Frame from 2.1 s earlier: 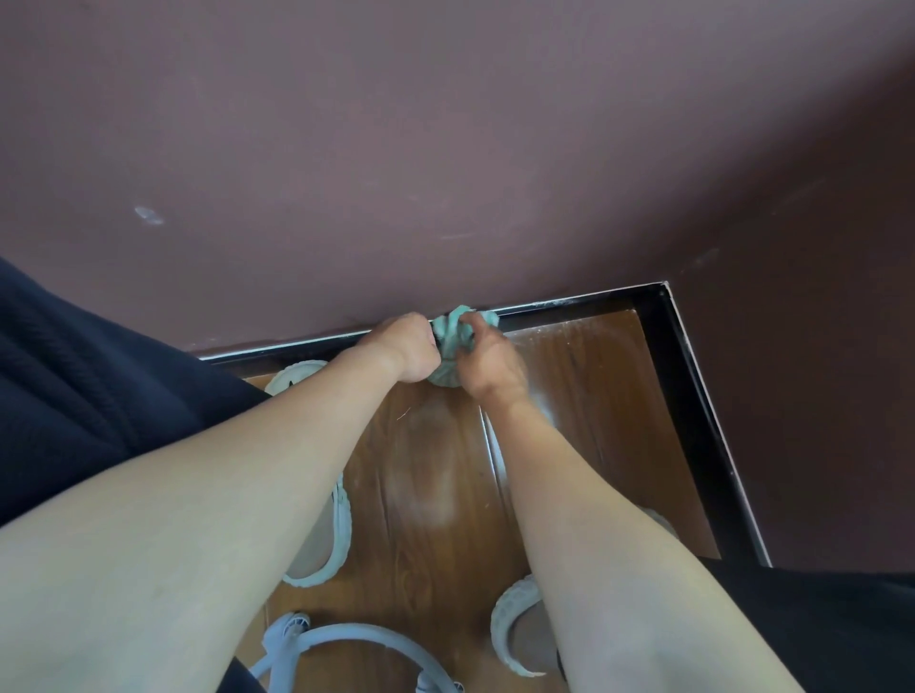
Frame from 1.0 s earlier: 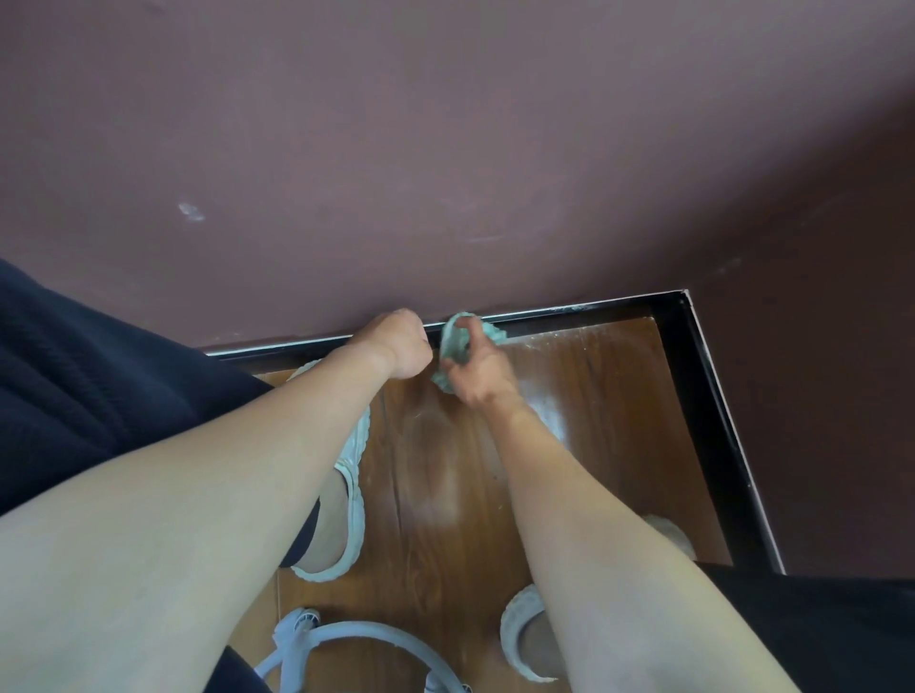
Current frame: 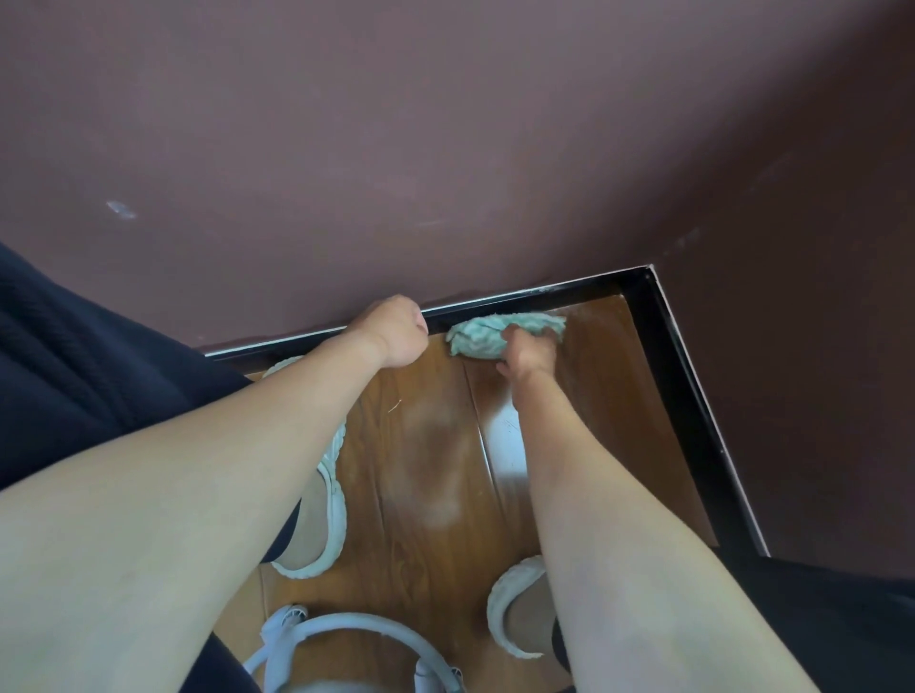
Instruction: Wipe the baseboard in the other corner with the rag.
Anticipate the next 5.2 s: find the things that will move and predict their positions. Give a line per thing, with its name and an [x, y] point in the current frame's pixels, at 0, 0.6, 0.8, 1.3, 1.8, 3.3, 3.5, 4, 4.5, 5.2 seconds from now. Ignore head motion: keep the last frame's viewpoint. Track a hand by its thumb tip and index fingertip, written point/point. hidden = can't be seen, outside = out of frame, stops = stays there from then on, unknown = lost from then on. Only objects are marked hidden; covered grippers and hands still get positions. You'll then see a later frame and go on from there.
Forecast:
light green rag: [497, 333] [474, 330] [489, 327] [493, 324] [481, 334] [530, 314] [509, 318] [501, 314] [548, 312] [537, 316]
left hand: [406, 332]/[422, 344] [435, 343]/[453, 350] [449, 342]/[463, 348] [448, 341]/[467, 351] [460, 343]/[477, 349] [477, 323]/[484, 336] [476, 324]/[485, 336] [475, 327]/[483, 338] [495, 324]/[508, 331] [515, 338]/[523, 346]
right hand: [500, 332]/[532, 333] [460, 368]/[464, 328] [485, 357]/[483, 326] [473, 350]/[479, 344] [458, 356]/[460, 353] [529, 306]/[515, 299] [507, 313]/[492, 304] [487, 324]/[471, 319] [520, 330]/[537, 325] [519, 353]/[528, 338]

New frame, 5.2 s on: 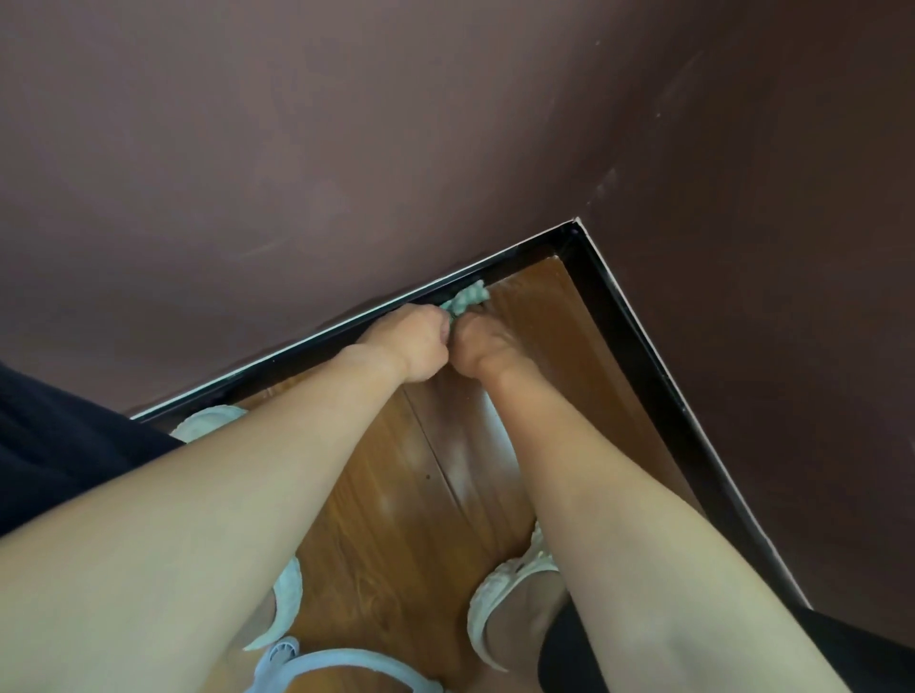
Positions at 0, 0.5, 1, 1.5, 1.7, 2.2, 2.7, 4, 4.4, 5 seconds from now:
light green rag: [465, 302] [479, 297] [468, 301] [470, 306] [435, 336] [468, 349] [478, 349] [553, 356] [553, 349] [544, 284]
left hand: [432, 341]/[445, 347] [430, 346]/[448, 345] [429, 346]/[444, 347] [427, 341]/[444, 344] [425, 339]/[434, 345] [444, 332]/[455, 322] [476, 321]/[486, 308] [508, 383]/[523, 342] [510, 308]/[521, 307] [535, 256]/[552, 258]
right hand: [452, 348]/[462, 327] [467, 325]/[493, 305] [458, 335]/[471, 325] [464, 338]/[485, 308] [431, 357]/[437, 334] [484, 344]/[470, 324] [490, 321]/[502, 278] [589, 293]/[564, 276] [637, 315]/[628, 308] [572, 273]/[565, 285]

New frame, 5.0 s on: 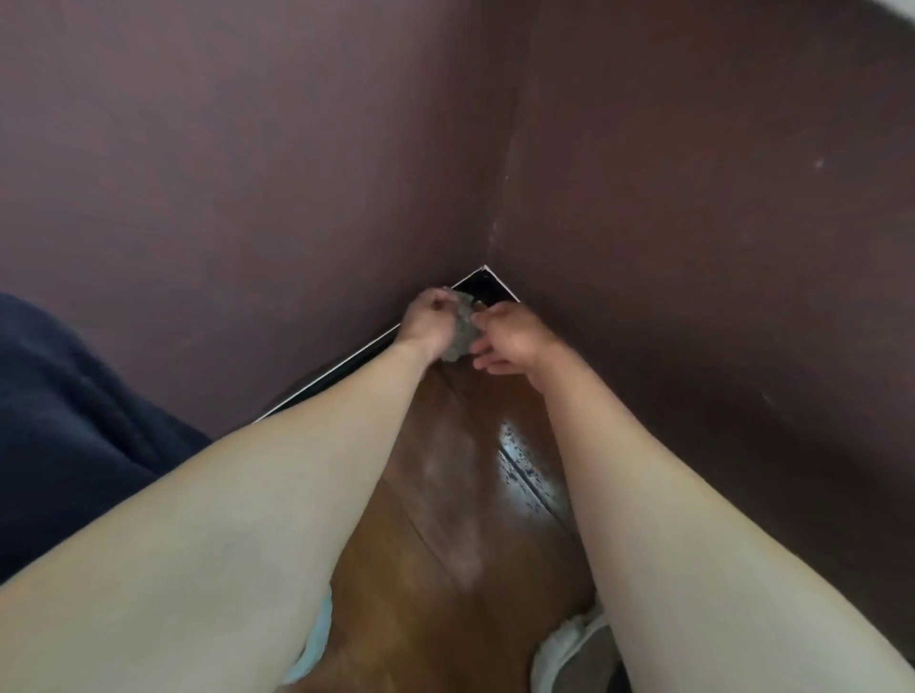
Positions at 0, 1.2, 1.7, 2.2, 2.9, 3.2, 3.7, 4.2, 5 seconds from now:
light green rag: [460, 326] [490, 302] [486, 305] [481, 311] [509, 352] [484, 336] [530, 360] [538, 352] [532, 340]
left hand: [447, 304]/[461, 302] [491, 321]/[488, 285] [488, 321]/[480, 285] [500, 338]/[488, 308] [532, 401]/[540, 369] [505, 365]/[490, 328] [515, 379]/[531, 343] [548, 393]/[571, 353] [526, 333]/[530, 305]
right hand: [475, 311]/[472, 323] [512, 353]/[505, 358] [513, 362]/[509, 365] [532, 368]/[528, 372] [548, 380]/[541, 387] [558, 390]/[556, 394] [565, 404]/[561, 407] [565, 428]/[567, 428] [577, 431]/[576, 432]

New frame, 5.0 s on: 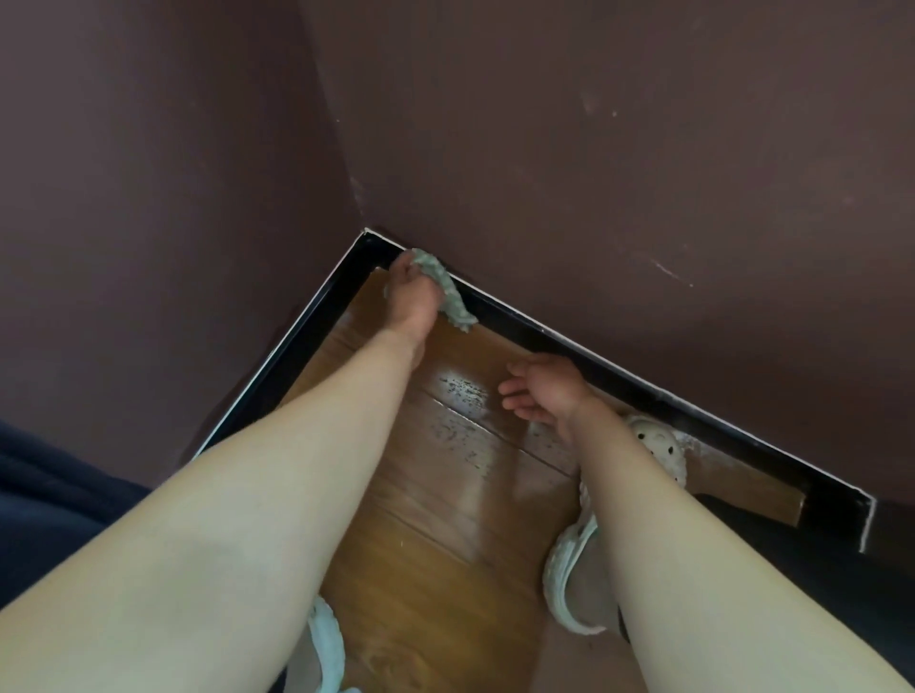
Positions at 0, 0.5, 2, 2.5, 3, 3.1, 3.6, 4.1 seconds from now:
light green rag: [439, 289] [508, 329] [538, 404] [505, 329] [521, 338] [511, 334] [497, 325] [500, 327]
left hand: [430, 284]/[425, 254] [502, 334]/[518, 305] [524, 366]/[523, 361] [494, 312]/[490, 301] [508, 315]/[506, 311] [496, 306]/[498, 305] [485, 303]/[481, 295] [486, 305]/[489, 297]
right hand: [511, 363]/[512, 364] [535, 417]/[528, 417] [553, 387]/[549, 376] [580, 383]/[588, 375] [595, 405]/[595, 396] [601, 408]/[599, 400] [594, 407]/[593, 402] [584, 409]/[580, 405]

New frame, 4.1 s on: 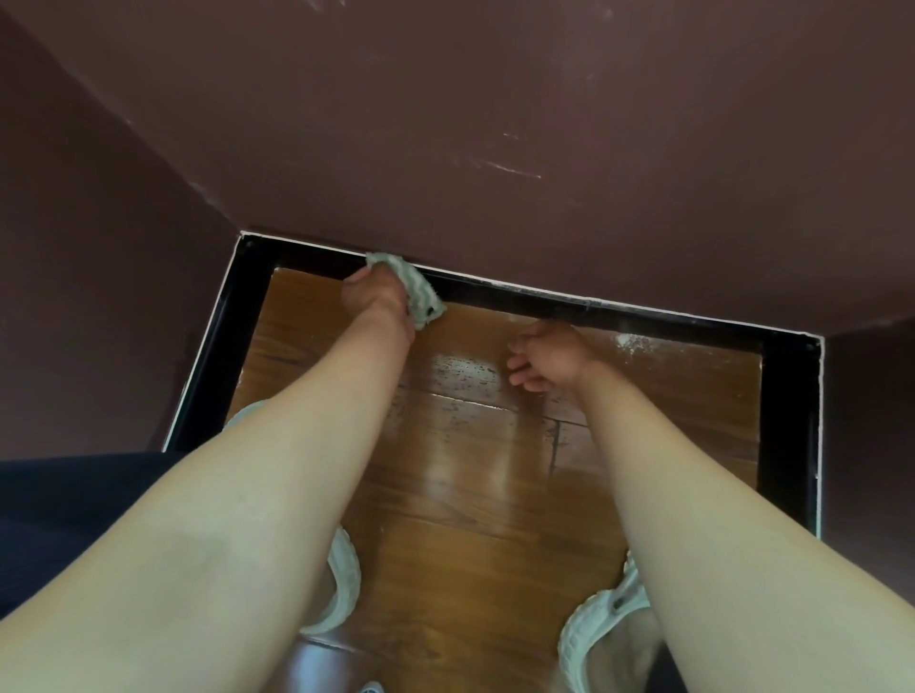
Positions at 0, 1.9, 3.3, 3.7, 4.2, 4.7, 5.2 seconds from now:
light green rag: [412, 289] [470, 294] [460, 291] [491, 295] [519, 304] [499, 297] [542, 305]
left hand: [390, 271]/[390, 262] [436, 271]/[434, 264] [494, 322]/[479, 282] [485, 324]/[497, 285] [523, 359]/[545, 309] [517, 338]/[521, 287] [553, 342]/[566, 293]
right hand: [513, 343]/[512, 340] [567, 363]/[558, 359] [556, 377]/[546, 375] [551, 372]/[542, 373] [583, 390]/[578, 386] [578, 391]/[568, 391] [562, 346]/[561, 313]

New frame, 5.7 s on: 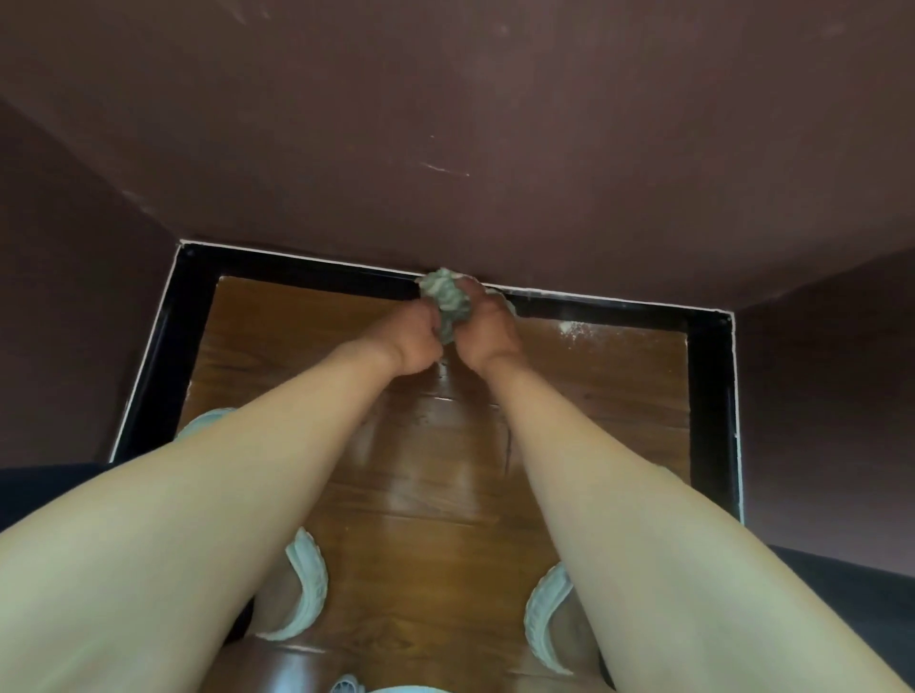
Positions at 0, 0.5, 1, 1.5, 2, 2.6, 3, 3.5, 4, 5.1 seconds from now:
light green rag: [453, 300] [520, 313] [509, 313] [537, 322] [561, 334] [475, 322] [499, 337] [447, 334] [451, 326] [584, 343]
left hand: [429, 339]/[439, 336] [421, 313]/[423, 321] [461, 338]/[470, 345] [481, 339]/[489, 348] [474, 341]/[484, 351] [418, 350]/[426, 360] [404, 345]/[412, 355] [400, 351]/[405, 359] [400, 357]/[407, 365] [511, 350]/[520, 358]
right hand: [451, 321]/[456, 285] [520, 312]/[531, 300] [530, 313]/[525, 299] [494, 338]/[510, 317] [527, 357]/[533, 341] [448, 349]/[454, 342] [493, 337]/[501, 334] [443, 341]/[439, 340] [435, 355]/[426, 351] [553, 365]/[553, 350]

